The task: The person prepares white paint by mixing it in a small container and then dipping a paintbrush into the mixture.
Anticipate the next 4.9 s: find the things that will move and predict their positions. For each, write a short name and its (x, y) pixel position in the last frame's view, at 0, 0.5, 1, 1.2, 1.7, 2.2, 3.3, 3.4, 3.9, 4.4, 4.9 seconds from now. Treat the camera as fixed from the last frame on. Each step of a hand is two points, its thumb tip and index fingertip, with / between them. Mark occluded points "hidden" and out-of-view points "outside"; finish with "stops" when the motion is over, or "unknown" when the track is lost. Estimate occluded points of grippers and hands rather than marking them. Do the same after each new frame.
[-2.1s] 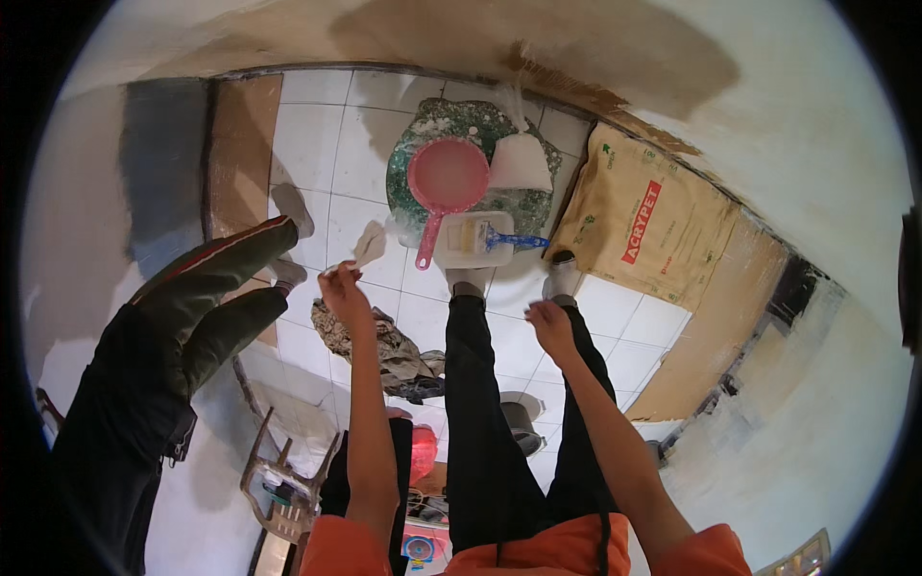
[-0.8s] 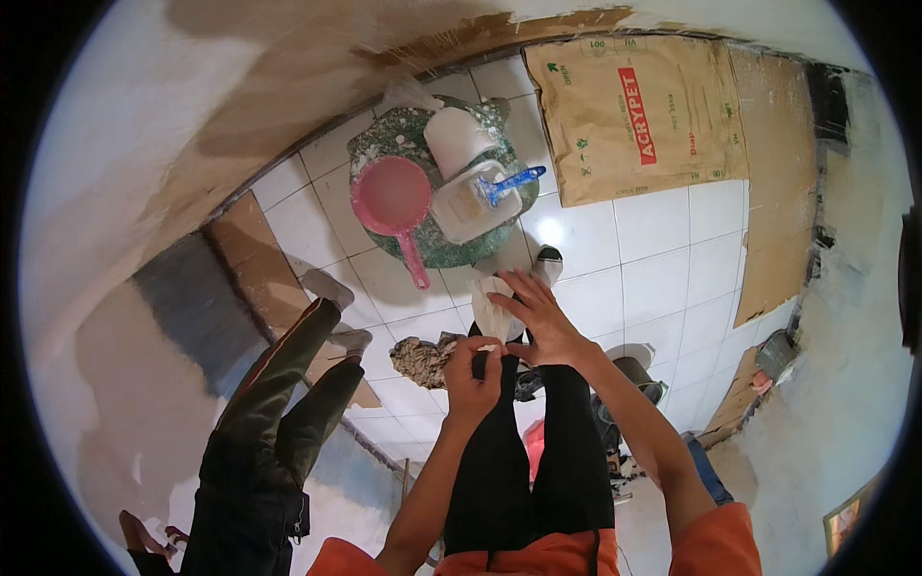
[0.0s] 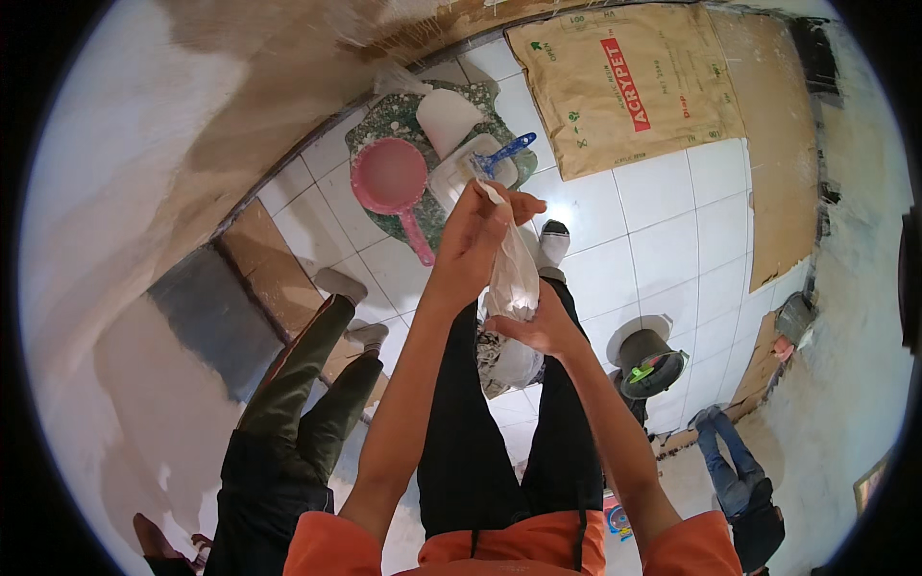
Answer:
small clear plastic bag of white paint: (513, 274) (503, 289) (516, 320) (512, 283) (535, 254) (536, 260) (496, 255) (497, 255) (492, 244) (495, 265) (506, 264)
left hand: (510, 205)/(511, 200) (488, 211)/(494, 206) (533, 240)/(531, 240) (520, 221)/(517, 216) (533, 307)/(543, 218) (529, 319)/(552, 259) (522, 280)/(525, 269) (523, 281)/(524, 271) (521, 257)/(518, 251) (505, 256)/(513, 244) (509, 245)/(506, 252)
right hand: (484, 339)/(486, 281) (498, 336)/(494, 290) (501, 316)/(509, 252) (493, 297)/(498, 252) (534, 247)/(510, 245) (509, 270)/(504, 281) (479, 205)/(476, 222) (479, 204)/(475, 221) (473, 198)/(470, 213) (476, 210)/(471, 216) (472, 213)/(479, 213)

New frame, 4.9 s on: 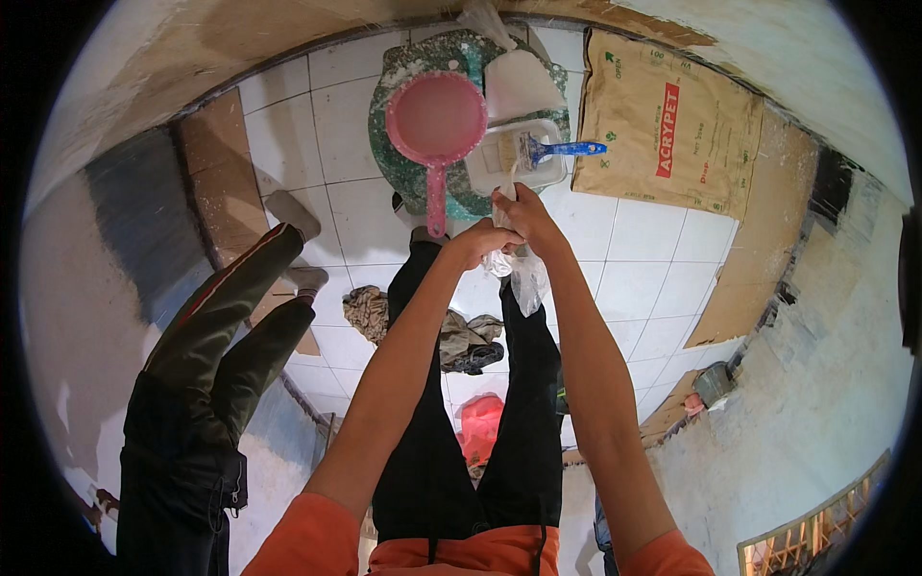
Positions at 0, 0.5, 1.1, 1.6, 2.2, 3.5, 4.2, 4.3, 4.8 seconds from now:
small clear plastic bag of white paint: (510, 259) (508, 261) (507, 255) (506, 248) (506, 242) (501, 242) (506, 220) stops
left hand: (522, 241)/(514, 247) (511, 220)/(513, 231) (510, 226)/(516, 229) (508, 200)/(518, 209) (509, 188)/(525, 190) (510, 191)/(516, 194) (507, 190)/(516, 190) (507, 189)/(516, 189) (504, 189)/(508, 188)
right hand: (495, 193)/(497, 195) (483, 199)/(489, 193) (484, 194)/(488, 192) (511, 230)/(509, 204) (506, 203)/(505, 209) (504, 209)/(505, 204) (509, 210)/(512, 214) (507, 211)/(512, 210) (509, 214)/(525, 195)

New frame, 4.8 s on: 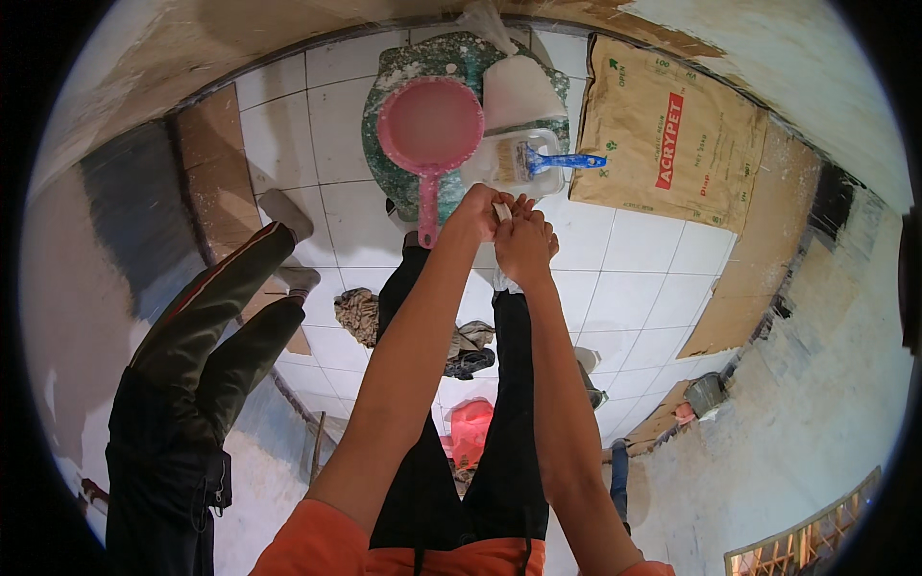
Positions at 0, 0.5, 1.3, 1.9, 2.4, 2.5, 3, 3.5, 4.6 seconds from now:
small clear plastic bag of white paint: (501, 225) (501, 224) (498, 245) (496, 225) (505, 215) (504, 215) (503, 224) (497, 231) (369, 309)
left hand: (502, 199)/(505, 198) (502, 198)/(505, 197) (487, 194)/(509, 203) (492, 191)/(499, 195) (498, 187)/(501, 183) (490, 182)/(493, 180) (490, 171)/(500, 181) (495, 175)/(506, 188) (327, 292)/(343, 296)
right hand: (505, 225)/(522, 206) (506, 229)/(523, 210) (511, 215)/(502, 224) (500, 223)/(500, 231) (508, 219)/(509, 234) (508, 223)/(509, 238) (506, 242)/(505, 254) (497, 250)/(496, 264) (480, 309)/(490, 283)

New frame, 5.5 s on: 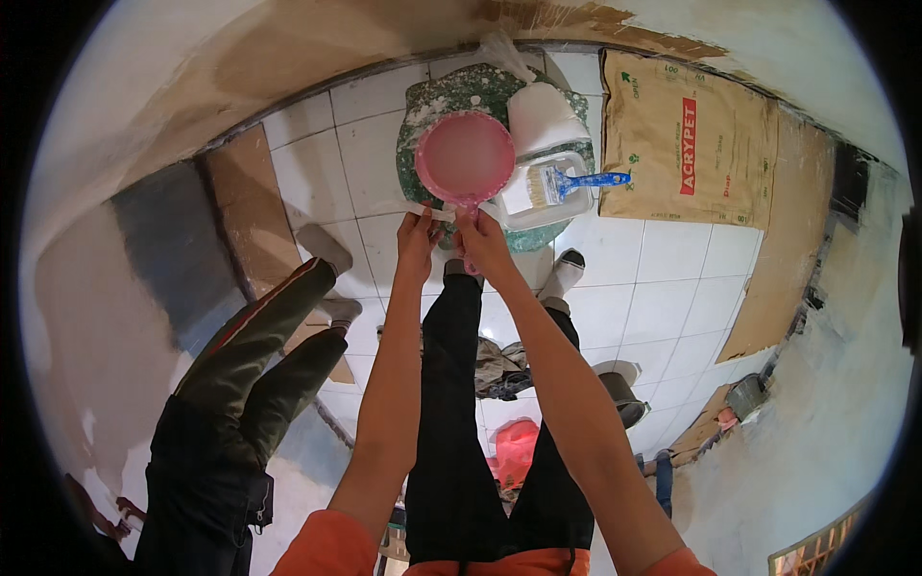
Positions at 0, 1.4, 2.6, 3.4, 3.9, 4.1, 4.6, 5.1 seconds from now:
small clear plastic bag of white paint: (441, 216) hidden (422, 208) stops
pink plastic water dipper: (465, 160) (473, 181) (491, 176) (494, 177) (497, 178) (492, 176) (459, 158) (453, 137)
left hand: (427, 209)/(430, 209) (428, 292)/(427, 289) (434, 283)/(434, 280) (429, 281)/(431, 277) (424, 282)/(428, 278) (427, 283)/(430, 278) (430, 286)/(432, 284) (432, 287)/(435, 286)
right hand: (459, 212)/(457, 226) (448, 230)/(449, 244) (451, 227)/(451, 237) (451, 228)/(451, 240) (452, 228)/(452, 237) (451, 228)/(451, 236) (434, 217)/(442, 223) (442, 195)/(451, 205)

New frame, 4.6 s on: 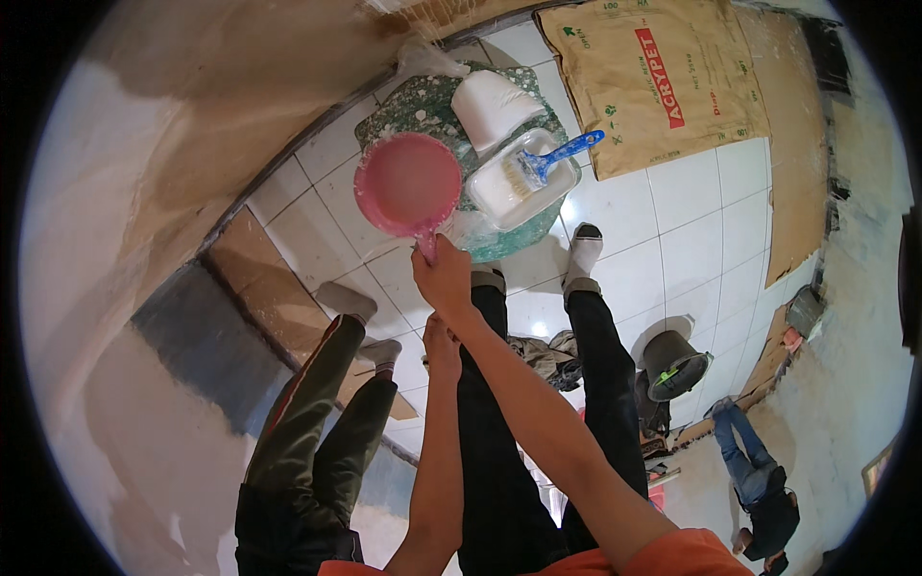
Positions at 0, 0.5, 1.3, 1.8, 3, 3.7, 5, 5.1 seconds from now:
rectangular translucent plastic container: (523, 179) (523, 179) (523, 179) (520, 177) (630, 277) (833, 309) hidden hidden
blue-handled paintbrush: (550, 158) (550, 158) (550, 158) (546, 158) (722, 288) (886, 380) hidden hidden
pink plastic water dipper: (409, 186) (398, 167) (400, 168) (413, 175) stops
left hand: (441, 314)/(444, 310) (444, 314)/(447, 312) (470, 293)/(474, 290) (508, 274)/(509, 269) (640, 381)/(640, 328) (872, 433)/(888, 363) unknown
right hand: (414, 250)/(425, 251) (414, 225)/(427, 230) (426, 228)/(448, 210) (553, 186)/(560, 179) (720, 327)/(712, 298) unknown

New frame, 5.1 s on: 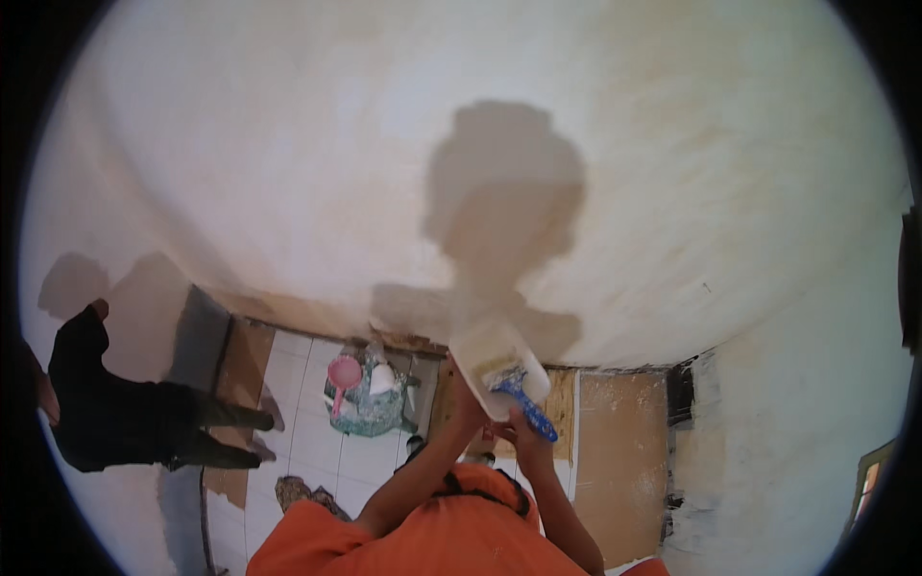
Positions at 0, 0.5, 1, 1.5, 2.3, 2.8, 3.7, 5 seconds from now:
rectangular translucent plastic container: (498, 370) (511, 360) (519, 363) (525, 351) (526, 341) (520, 346) (510, 325) (511, 349)
blue-handled paintbrush: (519, 395) (531, 385) (529, 351) (528, 325) (529, 342) (533, 326) (513, 302) (514, 315)
left hand: (453, 355)/(494, 338) (464, 337)/(512, 328) (475, 329)/(518, 330) (489, 312)/(525, 316) (496, 300)/(532, 305) (485, 306)/(524, 310) (483, 293)/(512, 293) (472, 303)/(515, 311)
right hand: (514, 415)/(510, 407) (532, 406)/(542, 384) (529, 365)/(533, 350) (526, 329)/(529, 323) (528, 348)/(531, 340) (530, 334)/(531, 327) (510, 309)/(512, 301) (508, 316)/(515, 309)

